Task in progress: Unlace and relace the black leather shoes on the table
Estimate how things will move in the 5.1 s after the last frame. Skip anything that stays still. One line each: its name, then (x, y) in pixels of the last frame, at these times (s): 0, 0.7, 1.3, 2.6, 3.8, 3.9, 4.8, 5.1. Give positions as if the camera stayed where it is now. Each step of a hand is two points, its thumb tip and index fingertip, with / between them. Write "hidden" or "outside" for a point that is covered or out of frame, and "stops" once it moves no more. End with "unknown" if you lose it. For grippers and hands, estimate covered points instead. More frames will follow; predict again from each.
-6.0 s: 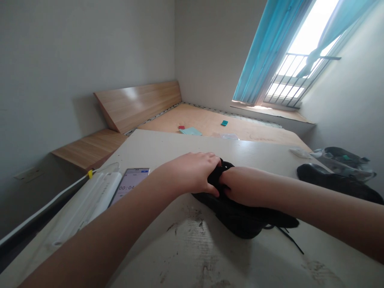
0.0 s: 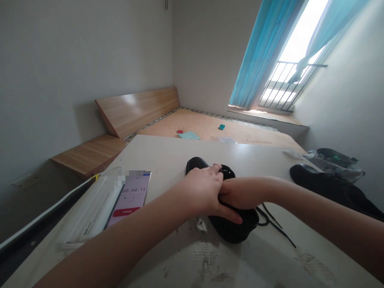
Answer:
black leather shoe: (227, 208) (225, 201) (222, 214) (220, 211) (222, 214) stops
black shoelace: (270, 219) (270, 219) (247, 167) (197, 112) (213, 165) (212, 165) (211, 164) (209, 163)
left hand: (243, 227)/(224, 179) (236, 271)/(223, 247) (222, 197)/(232, 190) (107, 77)/(106, 61) (226, 174)/(227, 179) (226, 176)/(225, 177) (226, 181)/(227, 177) (227, 181)/(226, 177)
right hand: (212, 193)/(213, 194) (264, 201)/(262, 190) (251, 155)/(253, 165) (273, 141)/(282, 153) (232, 175)/(235, 182) (233, 174)/(239, 185) (231, 176)/(237, 185) (231, 177)/(233, 184)

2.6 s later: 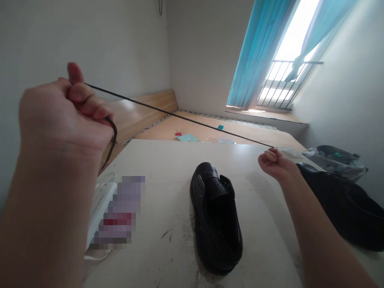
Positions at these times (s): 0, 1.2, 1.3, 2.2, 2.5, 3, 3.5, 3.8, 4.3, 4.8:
black shoelace: (177, 115) (205, 168) (204, 169) (202, 168) (201, 166) (199, 167) (197, 167) (218, 171) (210, 179) (189, 163)
left hand: (86, 84)/(83, 67) (219, 177)/(221, 183) (219, 179)/(219, 180) (219, 184)/(221, 180) (220, 184)/(221, 180) (218, 184)/(221, 180) (221, 175)/(219, 179) (227, 161)/(223, 169) (220, 142)/(223, 146) (197, 130)/(212, 130)
right hand: (268, 141)/(277, 152) (227, 178)/(231, 185) (227, 177)/(234, 188) (225, 179)/(231, 188) (225, 180)/(228, 187) (223, 180)/(227, 188) (223, 177)/(224, 183) (226, 170)/(227, 182) (221, 185)/(217, 193) (199, 169)/(195, 174)

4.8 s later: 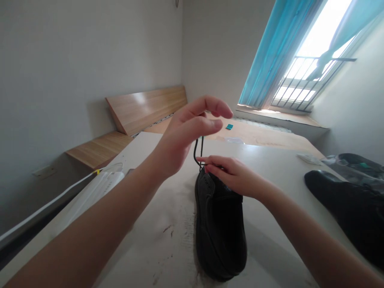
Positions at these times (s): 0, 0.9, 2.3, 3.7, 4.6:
black shoelace: (200, 158) (226, 161) (207, 157) (202, 171) (212, 167)
left hand: (211, 122)/(229, 122) (234, 154)/(233, 157) (169, 106)/(166, 103) (211, 161)/(208, 175) (204, 172)/(202, 176)

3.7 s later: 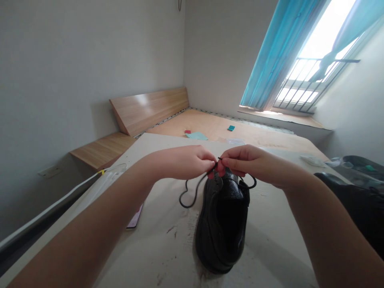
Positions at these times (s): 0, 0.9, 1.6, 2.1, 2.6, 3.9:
black shoelace: (207, 173) (216, 168) (217, 172) (225, 157) (218, 165) (275, 175)
left hand: (215, 163)/(212, 177) (208, 173)/(206, 177) (212, 174)/(212, 174) (217, 155)/(225, 151) (224, 151)/(221, 154) (234, 165)/(245, 169)
right hand: (219, 162)/(222, 177) (221, 179)/(224, 183) (221, 179)/(223, 182) (232, 143)/(236, 153) (222, 147)/(230, 160) outside

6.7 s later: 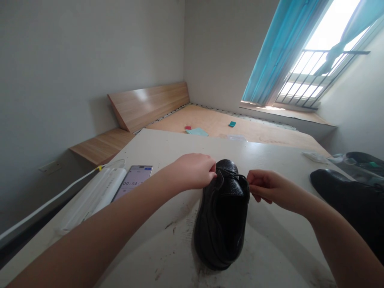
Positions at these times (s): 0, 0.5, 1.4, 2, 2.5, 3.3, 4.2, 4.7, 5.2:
black leather shoe: (221, 213) (220, 213) (221, 214) (224, 213) (224, 213) (235, 227) (229, 204) stops
black shoelace: (231, 174) (231, 174) (233, 175) (232, 173) (232, 173) (260, 146) (246, 166) (251, 177) (246, 174)
left hand: (215, 175)/(209, 181) (212, 170)/(207, 174) (216, 173)/(223, 177) (208, 175)/(217, 178) (214, 176)/(216, 180) (280, 108)/(271, 117) (278, 272)/(250, 203) (259, 235)/(241, 213) (254, 230)/(240, 218)
right hand: (242, 189)/(250, 194) (243, 188)/(247, 190) (243, 181)/(238, 185) (253, 189)/(241, 184) (245, 186)/(245, 190) (271, 115)/(284, 120) (248, 137)/(243, 136) (242, 168)/(246, 174) (231, 163)/(236, 167)

